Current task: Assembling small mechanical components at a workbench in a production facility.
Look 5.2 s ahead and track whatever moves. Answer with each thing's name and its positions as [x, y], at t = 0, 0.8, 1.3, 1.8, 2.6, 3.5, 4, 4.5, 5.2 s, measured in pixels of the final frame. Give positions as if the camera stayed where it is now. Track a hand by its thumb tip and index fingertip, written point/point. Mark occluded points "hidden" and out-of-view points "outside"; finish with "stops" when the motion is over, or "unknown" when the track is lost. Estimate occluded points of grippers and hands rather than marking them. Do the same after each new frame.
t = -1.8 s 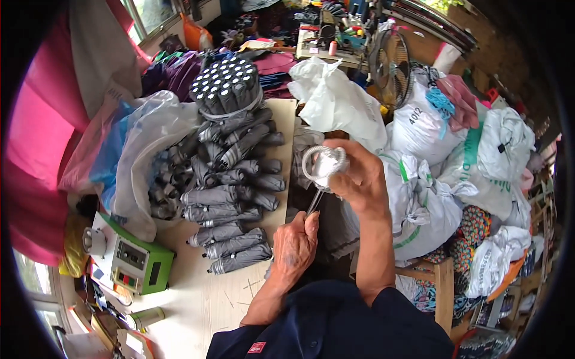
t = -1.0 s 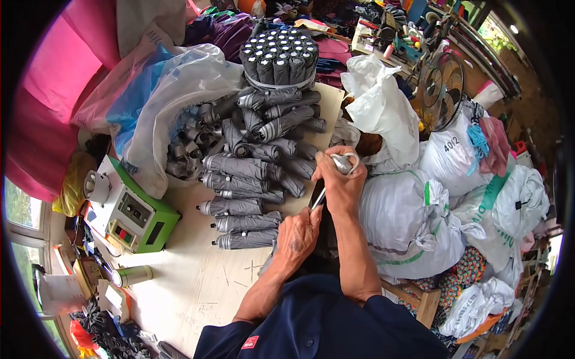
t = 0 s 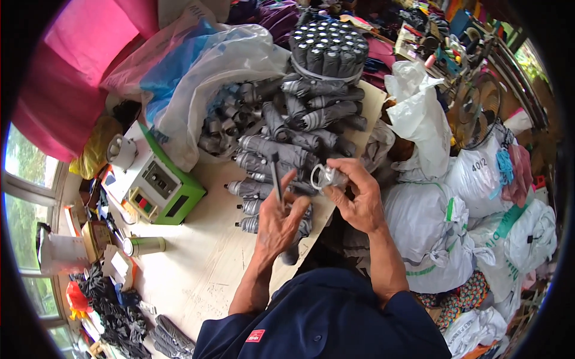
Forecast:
grey folding umbrella: [289, 251] [286, 261] [278, 257] [283, 265] [280, 270] [203, 221] [214, 293] [264, 305] [265, 315]
silver umbrella handle with loop: [331, 178] [332, 172] [371, 153] [361, 159] [301, 158] [168, 192] [227, 201] [226, 227] [235, 243]
left hand: [307, 196]/[302, 194] [294, 219]/[302, 227] [271, 199]/[284, 218] [310, 205]/[307, 230] [300, 201]/[300, 233] [200, 219]/[214, 233] [227, 235]/[229, 252] [241, 255]/[254, 268] [248, 271]/[259, 282]
right hand: [329, 187]/[332, 162] [341, 176]/[332, 160] [387, 149]/[369, 142] [379, 153]/[357, 148] [304, 163]/[297, 145] [178, 199]/[174, 183] [226, 205]/[221, 206] [229, 229]/[214, 234] [236, 244]/[229, 246]

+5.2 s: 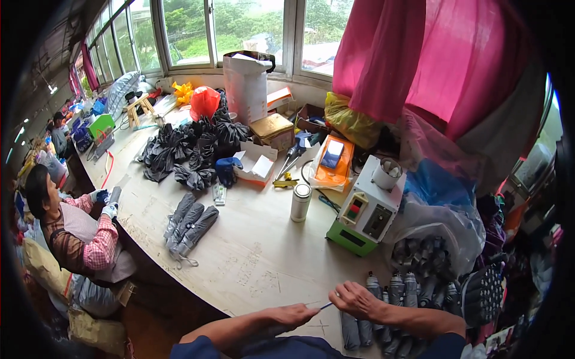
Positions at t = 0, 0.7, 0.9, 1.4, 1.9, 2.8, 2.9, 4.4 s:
grey folding umbrella: [270, 332] [256, 296] [250, 300] [267, 297] [301, 327] [293, 339] [292, 344] [301, 321]
silver umbrella handle with loop: [341, 300] [343, 310] [339, 306] [357, 272] [386, 320] [416, 321] [414, 344] [313, 299]
left hand: [319, 315]/[304, 323] [321, 313]/[300, 316] [318, 312]/[298, 314] [337, 293]/[321, 304] [361, 319]/[344, 325] [371, 340]/[359, 341] [371, 339]/[360, 341] [327, 319]/[327, 317]
right hand: [341, 301]/[338, 295] [341, 317]/[338, 311] [338, 313]/[336, 306] [349, 269]/[354, 262] [408, 316]/[410, 297] [415, 261]/[415, 250] [414, 266]/[416, 255] [306, 300]/[305, 296]

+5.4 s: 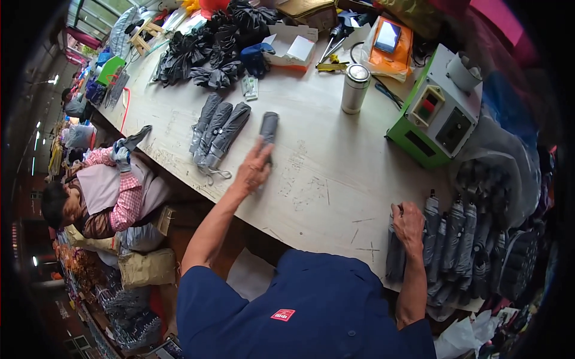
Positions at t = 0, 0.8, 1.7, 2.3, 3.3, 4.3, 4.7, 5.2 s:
grey folding umbrella: [267, 139] [231, 133] stops
silver umbrella handle with loop: [260, 180] [220, 165] stops
grey folding umbrella: [395, 251] [394, 243] [366, 243] [363, 243] [354, 250] [360, 242] [353, 244] [352, 246]
silver umbrella handle with loop: hidden hidden [457, 167] [426, 225] [468, 193] [436, 172] stops
left hand: [265, 168]/[270, 151] [407, 237]/[404, 228] [405, 222]/[399, 233] [401, 223]/[400, 219] [398, 221]/[384, 236] [390, 212]/[374, 218] [398, 207]/[381, 221] [401, 201]/[385, 216]
right hand: [396, 206]/[399, 209] [433, 217]/[432, 217] [456, 173]/[464, 164] [404, 228]/[433, 207] [478, 201]/[478, 174] [428, 166]/[434, 156] [433, 173]/[439, 156] [431, 159]/[436, 151]

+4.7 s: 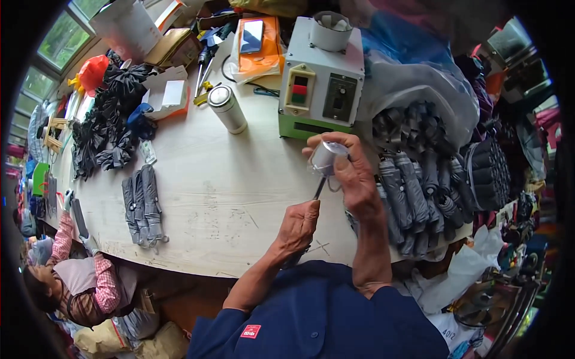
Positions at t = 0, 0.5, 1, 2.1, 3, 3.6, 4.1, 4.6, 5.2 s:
grey folding umbrella: [293, 256] [290, 262] [288, 258] [243, 304] [239, 315] [232, 309] [210, 279] [230, 288] [240, 343]
silver umbrella handle with loop: [327, 158] [324, 159] [314, 149] [324, 233] [323, 252] [316, 247] [319, 248] [279, 242] hidden
left hand: [317, 203]/[310, 223] [317, 196]/[311, 216] [314, 191]/[308, 215] [302, 232]/[295, 236] [308, 242]/[294, 258] [300, 245]/[287, 260] [305, 240]/[286, 251] [301, 204]/[288, 225] [340, 256]/[328, 262]
right hand: [325, 162]/[326, 141] [318, 148]/[323, 135] [316, 151]/[320, 133] [328, 204]/[324, 201] [332, 221]/[328, 214] [328, 224]/[326, 218] [330, 230]/[329, 223] [327, 154]/[324, 154] [430, 302]/[420, 298]

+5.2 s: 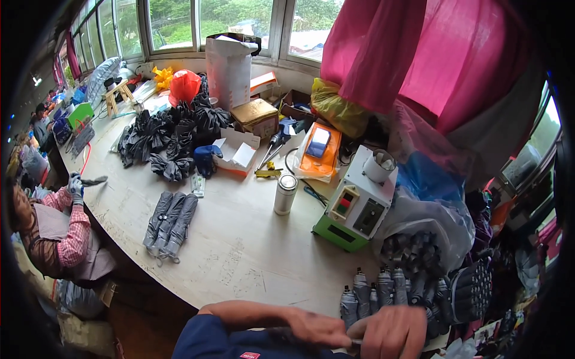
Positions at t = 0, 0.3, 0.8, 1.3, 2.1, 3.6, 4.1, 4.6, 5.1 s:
grey folding umbrella: [283, 338] [299, 314] [297, 313] [300, 317] [279, 282] [172, 221] stops
silver umbrella handle with loop: [382, 339] [366, 262] [353, 262] [349, 257] [279, 317] [168, 247] stops
grey folding umbrella: [349, 309] [349, 309] [349, 309] [349, 309] [347, 326] [317, 307] [297, 315] [300, 308] [290, 321]
silver umbrella handle with loop: hidden hidden hidden hidden hidden hidden [383, 250] [353, 287] [362, 271]
left hand: [335, 326]/[323, 330] [341, 283]/[337, 288] [326, 310]/[325, 296] [325, 304]/[319, 312] [275, 302]/[288, 296] [335, 304]/[336, 302] [333, 296]/[323, 303] [337, 286]/[337, 282] [327, 298]/[324, 307]
right hand: [407, 332]/[401, 329] [360, 244]/[361, 242] [341, 252]/[342, 247] [339, 245]/[330, 235] [342, 291]/[349, 288] [392, 244]/[390, 249] [382, 251]/[386, 244] [352, 296]/[350, 278] [355, 279]/[360, 263]

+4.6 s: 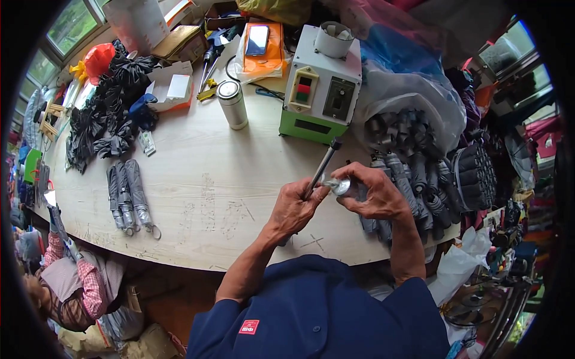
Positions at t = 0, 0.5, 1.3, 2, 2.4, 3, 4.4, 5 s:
grey folding umbrella: [287, 232] [281, 251] [286, 248] [279, 244] [259, 257] [247, 259] [258, 262] [248, 233]
silver umbrella handle with loop: [343, 188] [349, 164] [336, 157] [322, 142] [327, 167] [328, 195] [359, 183] [342, 131]
left hand: [324, 189]/[323, 185] [317, 209]/[317, 220] [317, 197]/[308, 220] [304, 187]/[298, 205] [301, 194]/[291, 218] [297, 223]/[290, 228] [321, 214]/[313, 221] [318, 189]/[309, 201]
right hand: [347, 199]/[337, 176] [344, 175]/[343, 155] [336, 163]/[334, 143] [373, 158]/[351, 126] [338, 169]/[331, 157] [319, 207]/[314, 196] [345, 145]/[339, 122] [333, 128]/[327, 98]

